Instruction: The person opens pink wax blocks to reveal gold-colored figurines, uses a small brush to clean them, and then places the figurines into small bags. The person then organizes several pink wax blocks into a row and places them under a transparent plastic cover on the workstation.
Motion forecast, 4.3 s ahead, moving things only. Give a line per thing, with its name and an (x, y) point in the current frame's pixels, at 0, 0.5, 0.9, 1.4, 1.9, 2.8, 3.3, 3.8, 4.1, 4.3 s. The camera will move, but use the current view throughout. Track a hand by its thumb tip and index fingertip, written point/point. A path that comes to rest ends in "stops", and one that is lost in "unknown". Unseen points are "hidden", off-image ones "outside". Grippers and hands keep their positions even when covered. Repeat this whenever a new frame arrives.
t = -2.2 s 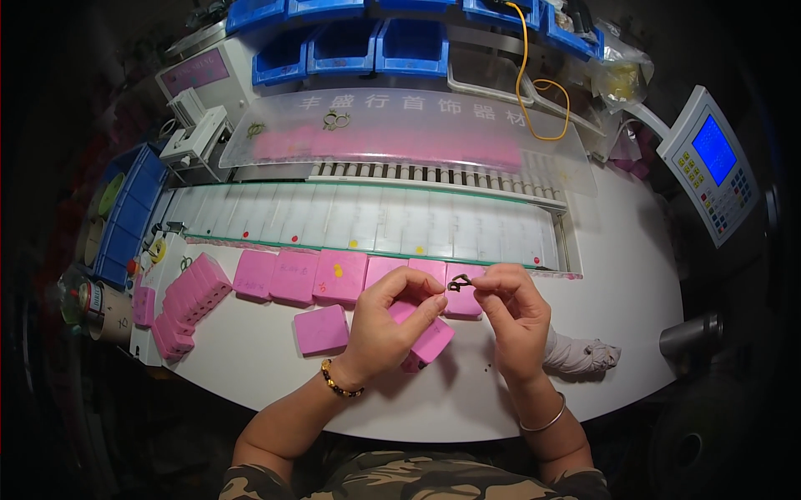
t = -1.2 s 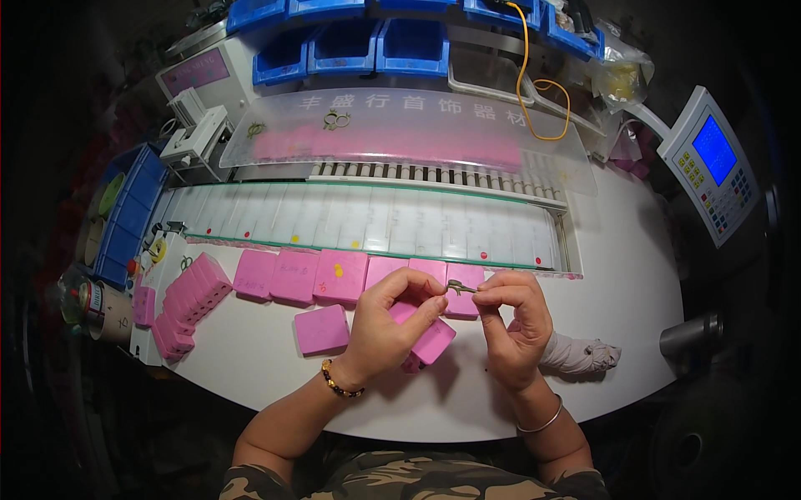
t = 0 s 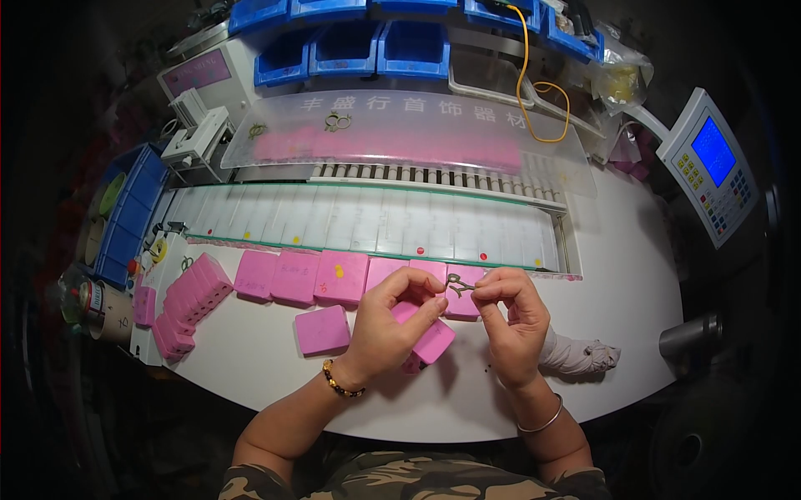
left hand: (442, 303)/(438, 288) (440, 300)/(441, 291) (439, 298)/(441, 293) (440, 301)/(438, 296) (436, 297)/(437, 289) (426, 297)/(434, 281) (433, 298)/(437, 282) stops
right hand: (478, 298)/(481, 292) (480, 300)/(479, 296) (477, 303)/(476, 301) (472, 307)/(470, 305) (466, 305)/(474, 292) (469, 301)/(472, 292) (473, 298)/(476, 292) (474, 299)/(479, 292) (470, 304)/(473, 299) (468, 307)/(471, 300)

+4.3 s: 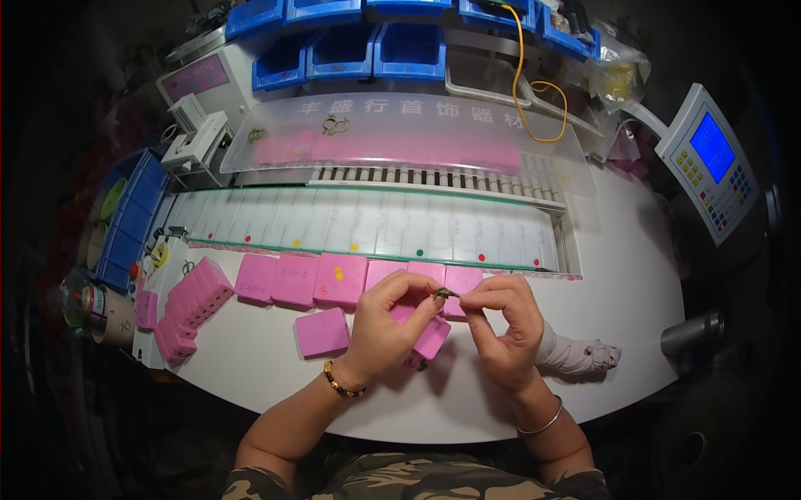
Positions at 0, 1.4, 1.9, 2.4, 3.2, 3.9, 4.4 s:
pink rubber mold with yellow interior: (427, 335) (428, 338) (430, 339) (428, 336) (424, 356) (430, 350) (431, 342)
left hand: (436, 300)/(437, 290) (444, 305)/(443, 286) (445, 305)/(443, 292) (441, 303)/(442, 294) (441, 304)/(446, 316) (448, 306)/(446, 307) (445, 307)/(445, 297)

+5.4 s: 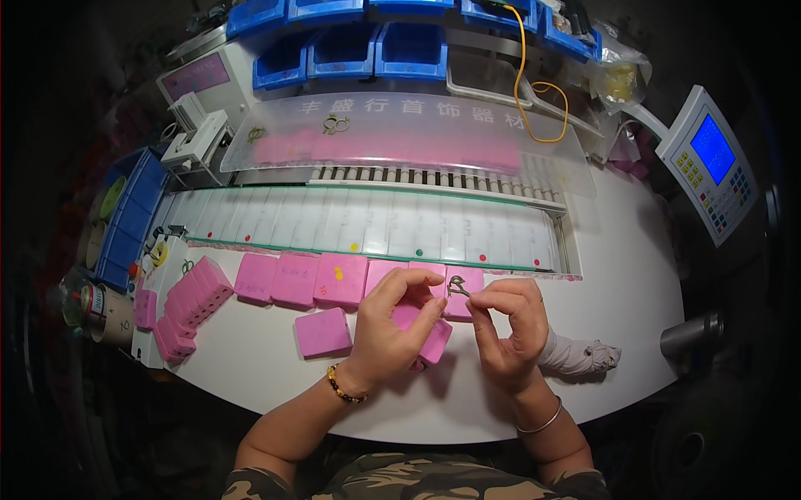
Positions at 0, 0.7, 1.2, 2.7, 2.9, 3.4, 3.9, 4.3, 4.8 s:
small dark green wax jewelry pattern: (459, 287) (453, 284) (450, 287) (451, 296) (453, 297) (456, 298) (451, 291) (449, 295) (443, 301)
pink rubber mold with yellow interior: (428, 336) (428, 337) (428, 337) (430, 341) (431, 343) (432, 344) (427, 343) (431, 353) (429, 350)
left hand: (439, 302)/(436, 279) (433, 299)/(432, 278) (427, 292)/(435, 276) (441, 304)/(440, 290) (441, 306)/(441, 293) (443, 310)/(447, 297) (436, 296)/(433, 275) (446, 307)/(455, 310) (442, 315)/(442, 318)
right hand: (471, 305)/(479, 297) (471, 302)/(477, 294) (472, 296)/(477, 289) (469, 296)/(470, 288) (470, 294)/(470, 286) (471, 294)/(469, 284) (474, 298)/(486, 289) (466, 310)/(488, 314) (459, 325)/(469, 323)

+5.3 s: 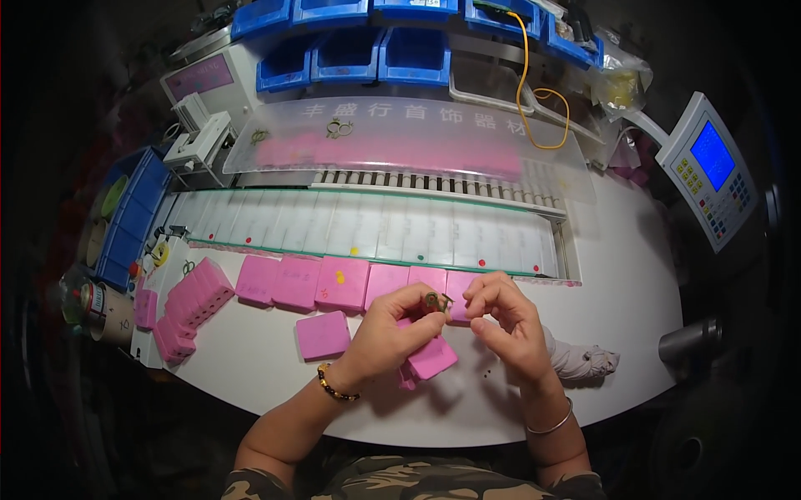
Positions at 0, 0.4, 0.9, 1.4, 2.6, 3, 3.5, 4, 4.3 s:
small dark green wax jewelry pattern: (438, 302) (451, 312) (458, 313) (461, 307) (455, 302) (457, 305) (461, 173) (451, 149) (451, 149)
pink rubber mold with yellow interior: (429, 357) (433, 364) (435, 364) (434, 360) (433, 355) (435, 353) (437, 352) (434, 340) (431, 330)
left hand: (444, 318)/(444, 317) (453, 328)/(450, 325) (452, 329)/(451, 326) (451, 326)/(447, 325) (452, 325)/(444, 319) (455, 325)/(447, 319) (456, 320)/(452, 299) (448, 304)/(445, 288) (422, 272)/(429, 282)
right hand: (471, 325)/(473, 312) (463, 328)/(454, 304) (463, 327)/(457, 305) (466, 321)/(466, 290) (471, 310)/(468, 291) (464, 310)/(466, 301) (470, 182)/(477, 178) (478, 165)/(487, 159) (443, 376)/(441, 345)

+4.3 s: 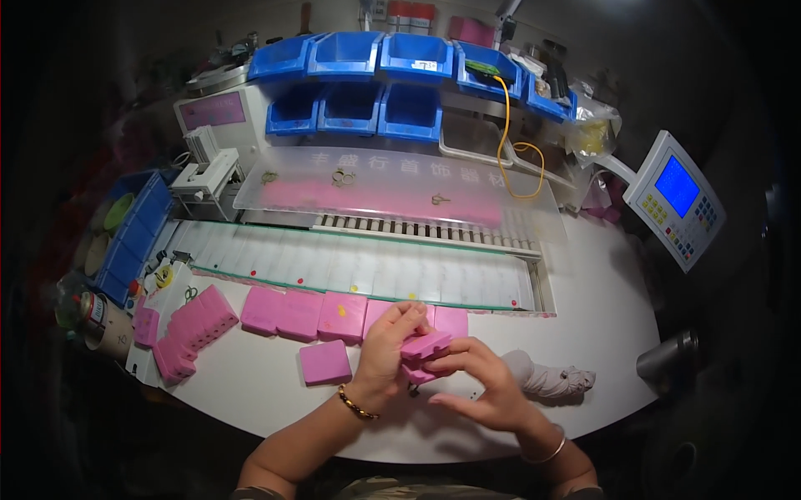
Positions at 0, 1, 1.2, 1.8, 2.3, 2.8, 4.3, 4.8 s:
pink rubber mold with yellow interior: (425, 355) (427, 355) (425, 356) (446, 380) (426, 358) (422, 356) (465, 384) (491, 396)
gray cloth powder pouch: (546, 380) (546, 380) (537, 375) (524, 370) (522, 364) (537, 358) (553, 367) (553, 367)
left hand: (417, 306)/(423, 315) (414, 305)/(442, 327) (414, 310)/(439, 326) (430, 326)/(437, 323) (405, 311)/(413, 312) (399, 315)/(410, 313) (455, 381)/(456, 365) (461, 355)/(454, 318)
right hand: (437, 394)/(436, 365) (480, 397)/(476, 375) (526, 385)/(522, 343) (504, 373)/(475, 351) (502, 379)/(476, 359) (519, 371)/(506, 341) (474, 387)/(481, 367) (496, 389)/(501, 371)

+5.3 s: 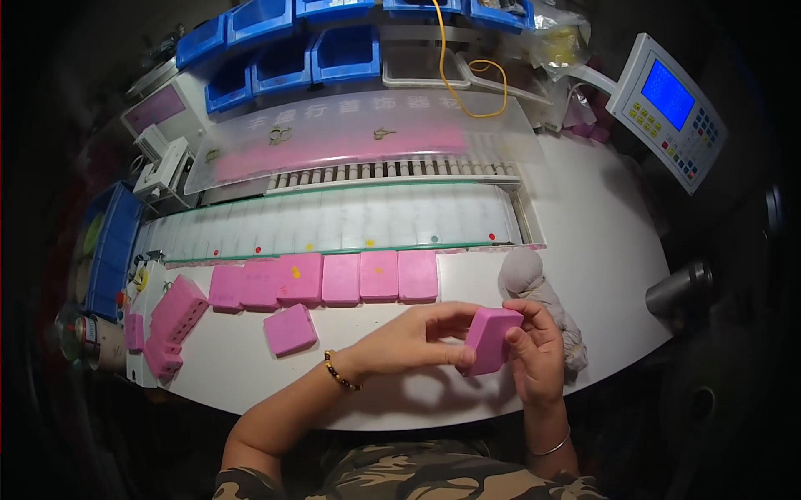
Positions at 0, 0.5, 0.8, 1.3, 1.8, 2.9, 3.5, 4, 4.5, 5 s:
pink rubber mold with yellow interior: (491, 340) (459, 331) (446, 319) (445, 319) (410, 317) (389, 328) (390, 331) (402, 328) (438, 318) (456, 337)
left hand: (472, 360)/(487, 315) (439, 377)/(466, 292) (452, 360)/(450, 269) (439, 361)/(439, 278) (379, 295)/(428, 275) (361, 270)/(411, 298) (361, 268)/(411, 297) (372, 275)/(414, 297) (434, 327)/(425, 301) (442, 345)/(442, 325)
right hand: (507, 331)/(509, 303) (480, 318)/(476, 286) (429, 357)/(453, 282) (440, 354)/(467, 284) (397, 360)/(396, 345) (409, 387)/(387, 372) (410, 397)/(391, 380) (423, 366)/(400, 358) (445, 334)/(482, 291) (465, 346)/(485, 301)

